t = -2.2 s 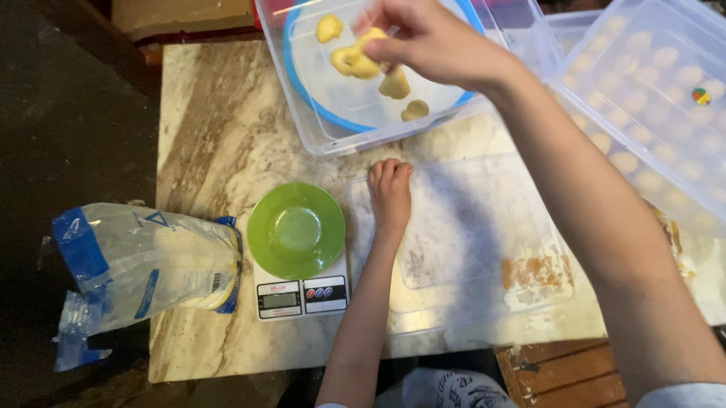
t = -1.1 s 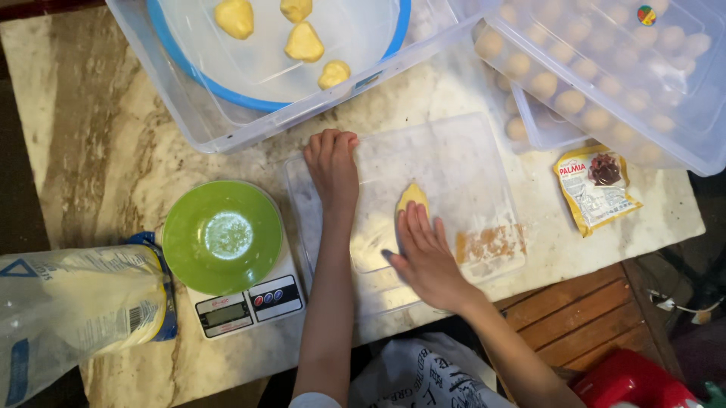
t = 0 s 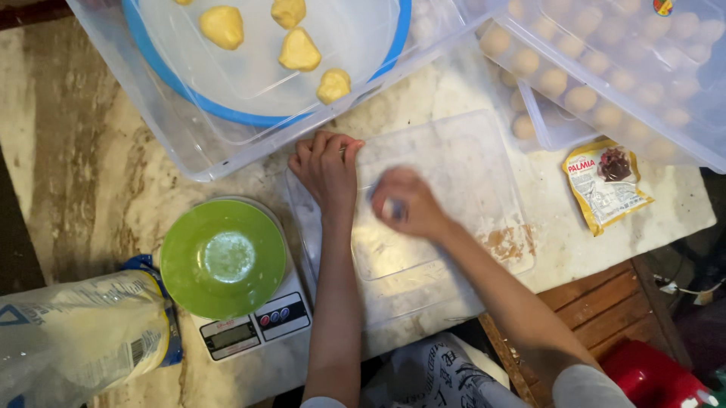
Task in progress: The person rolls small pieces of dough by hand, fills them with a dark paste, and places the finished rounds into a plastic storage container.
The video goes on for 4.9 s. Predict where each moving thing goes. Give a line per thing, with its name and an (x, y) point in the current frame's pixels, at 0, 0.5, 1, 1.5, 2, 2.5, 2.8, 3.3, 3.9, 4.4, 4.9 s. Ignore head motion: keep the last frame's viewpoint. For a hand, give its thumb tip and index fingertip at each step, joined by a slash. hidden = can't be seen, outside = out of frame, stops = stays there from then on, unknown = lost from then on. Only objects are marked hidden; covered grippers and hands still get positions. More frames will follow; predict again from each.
yellow dough piece: (415, 207) (422, 209) (400, 219) (378, 230) (400, 204) hidden hidden hidden hidden (385, 198) (389, 209)
right hand: (371, 215)/(374, 210) (400, 206)/(406, 199) (373, 270)/(375, 270) (360, 238)/(360, 235) (377, 201)/(379, 197) (395, 254)/(384, 253) (388, 250)/(382, 248) (359, 270)/(365, 267) (363, 273)/(369, 270) (369, 201)/(367, 200) (388, 209)/(381, 210)

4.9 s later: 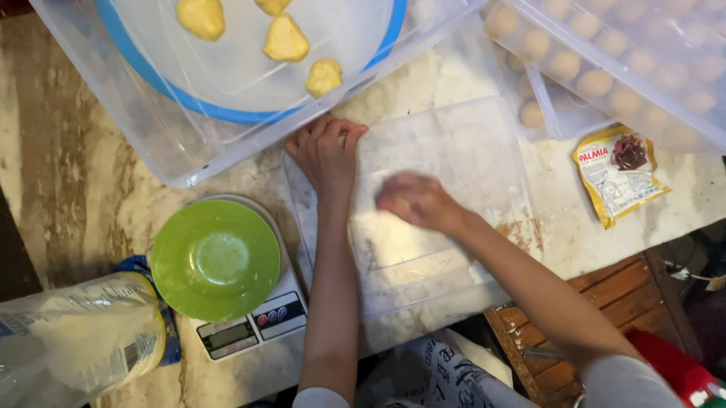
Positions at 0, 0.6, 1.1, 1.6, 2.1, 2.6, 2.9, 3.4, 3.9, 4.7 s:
yellow dough piece: (387, 205) (392, 219) (392, 219) (394, 279) (437, 362) outside outside outside outside outside
left hand: (368, 129)/(352, 132) (506, 262)/(500, 217) (432, 307)/(408, 269) (388, 278)/(378, 249) (433, 368)/(414, 323) outside/(451, 357) outside/(450, 354) outside/(457, 356) outside/(447, 344) outside/(454, 359)
right hand: (385, 206)/(379, 207) (614, 282)/(604, 233) (386, 247)/(398, 203) (393, 331)/(420, 284) outside/(455, 390) outside outside outside outside outside

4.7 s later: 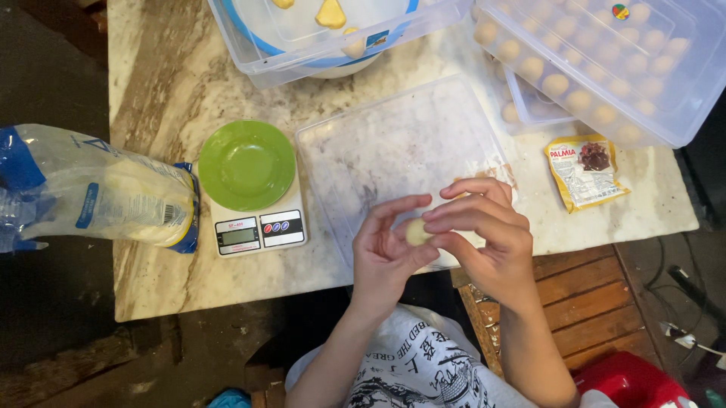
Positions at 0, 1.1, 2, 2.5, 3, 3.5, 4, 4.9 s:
yellow dough piece: (417, 232) (421, 244) (423, 238) (427, 248) (425, 246) (430, 252) stops
left hand: (441, 252)/(416, 199) (409, 242)/(433, 217) (434, 261)/(417, 213) (411, 243)/(442, 230) (439, 269)/(423, 220) (417, 253)/(445, 235) (422, 251)/(442, 232) (429, 257)/(439, 231)
right hand: (428, 240)/(427, 228) (447, 272)/(440, 217) (436, 239)/(435, 217) (449, 238)/(437, 220) (428, 250)/(432, 233) (456, 250)/(441, 226) (448, 247)/(444, 234) (466, 233)/(453, 227)

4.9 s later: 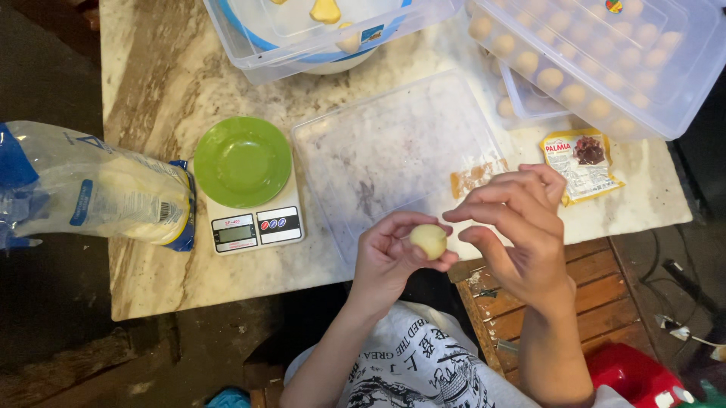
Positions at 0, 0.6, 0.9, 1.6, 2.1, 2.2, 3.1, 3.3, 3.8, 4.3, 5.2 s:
yellow dough piece: (428, 241) (417, 226) (488, 200) (463, 205) (463, 205) (475, 199) (481, 175) (476, 183) (364, 35) (254, 58) (257, 61)
left hand: (426, 250)/(436, 225) (431, 235)/(414, 211) (438, 246)/(415, 209) (423, 243)/(417, 241) (423, 241)/(418, 241) (422, 243)/(418, 241) (423, 243)/(418, 241) (424, 243)/(419, 240) (369, 253)/(365, 243) (367, 252)/(365, 243) (378, 251)/(370, 241)
right hand: (462, 225)/(449, 219) (413, 249)/(421, 225) (476, 204)/(491, 188) (464, 213)/(462, 200) (459, 211)/(458, 197) (468, 205)/(469, 191) (479, 180)/(478, 166) (475, 195)/(472, 181) (371, 33)/outside (258, 58)/(249, 59) (274, 6)/outside

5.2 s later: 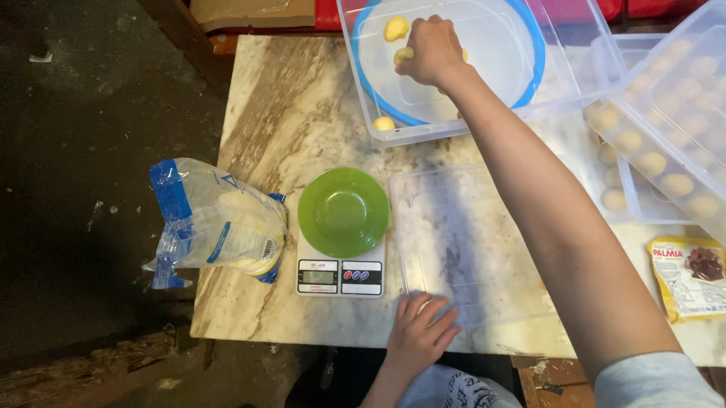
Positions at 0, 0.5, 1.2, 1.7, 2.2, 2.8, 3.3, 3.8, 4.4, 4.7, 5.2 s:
yellow dough piece: (404, 58) (484, 108) (502, 232) (502, 232) (502, 232) (502, 232) (502, 232) (485, 223) (493, 232) (487, 228) (493, 232)
left hand: (460, 326)/(453, 314) (454, 304)/(447, 298) (477, 176)/(480, 169) (479, 172)/(479, 168) (481, 168)/(473, 167) (477, 168)/(474, 164) (482, 167)/(470, 166) (481, 166)/(469, 166) stops
right hand: (398, 69)/(414, 47) (475, 124)/(473, 105) (521, 241)/(501, 225) (606, 220)/(631, 227) (526, 308)/(510, 275) (706, 349)/outside (509, 213)/(536, 182) (483, 232)/(499, 201) (500, 241)/(504, 236) (479, 235)/(484, 234) (528, 213)/(524, 225)

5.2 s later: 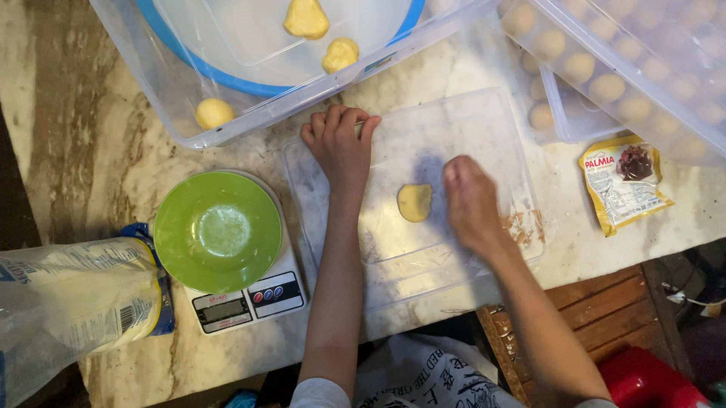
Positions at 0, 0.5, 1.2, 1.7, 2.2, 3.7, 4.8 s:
yellow dough piece: (414, 202) (419, 194) hidden hidden (381, 205) hidden (409, 178)
right hand: (448, 171)/(448, 185) (404, 228)/(404, 185) (390, 218)/(388, 217) (374, 239)/(376, 236) (373, 212)/(373, 210) (372, 222)/(372, 224) (382, 190)/(397, 145)

